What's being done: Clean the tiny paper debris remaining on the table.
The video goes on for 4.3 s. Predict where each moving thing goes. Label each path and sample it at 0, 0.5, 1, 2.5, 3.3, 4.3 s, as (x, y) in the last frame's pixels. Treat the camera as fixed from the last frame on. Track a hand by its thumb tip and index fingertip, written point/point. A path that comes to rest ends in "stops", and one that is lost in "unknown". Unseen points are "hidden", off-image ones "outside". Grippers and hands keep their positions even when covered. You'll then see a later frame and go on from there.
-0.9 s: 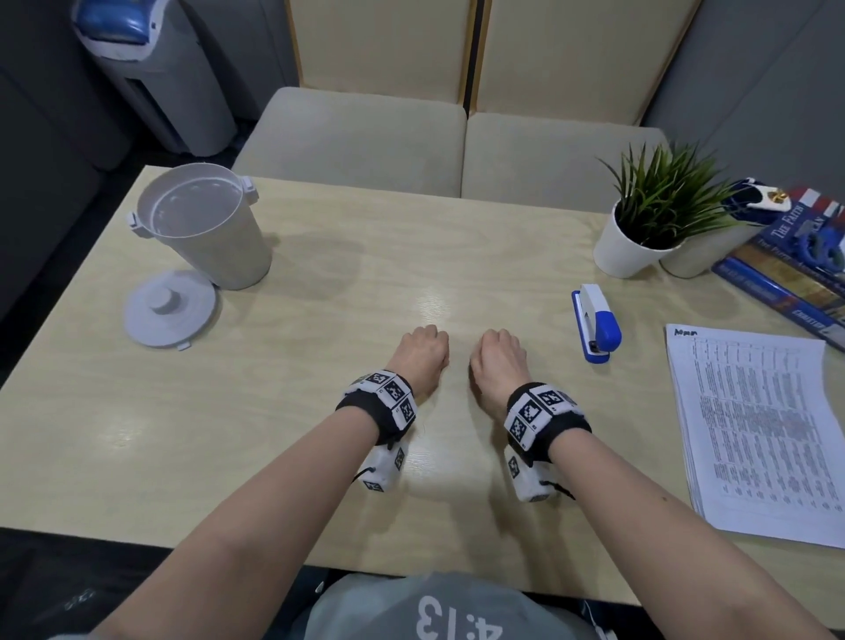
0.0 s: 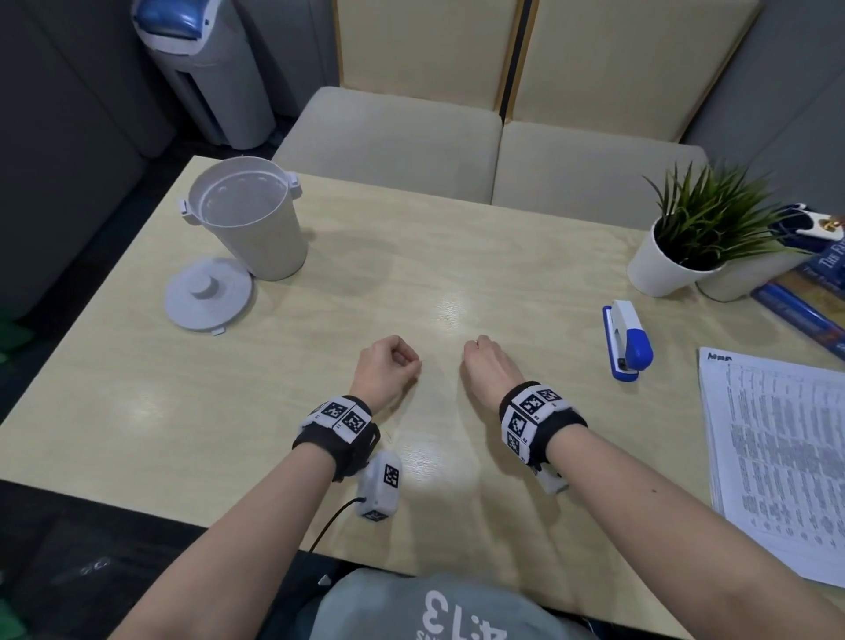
left hand: (418, 364)/(416, 363) (387, 341)/(384, 342) (216, 173)/(238, 173) (440, 368)/(440, 359) (436, 365)/(438, 357) (437, 354)/(439, 355)
right hand: (487, 363)/(471, 356) (486, 344)/(486, 349) (424, 290)/(422, 292) (502, 364)/(500, 359) (490, 361)/(483, 350) (534, 375)/(541, 367)

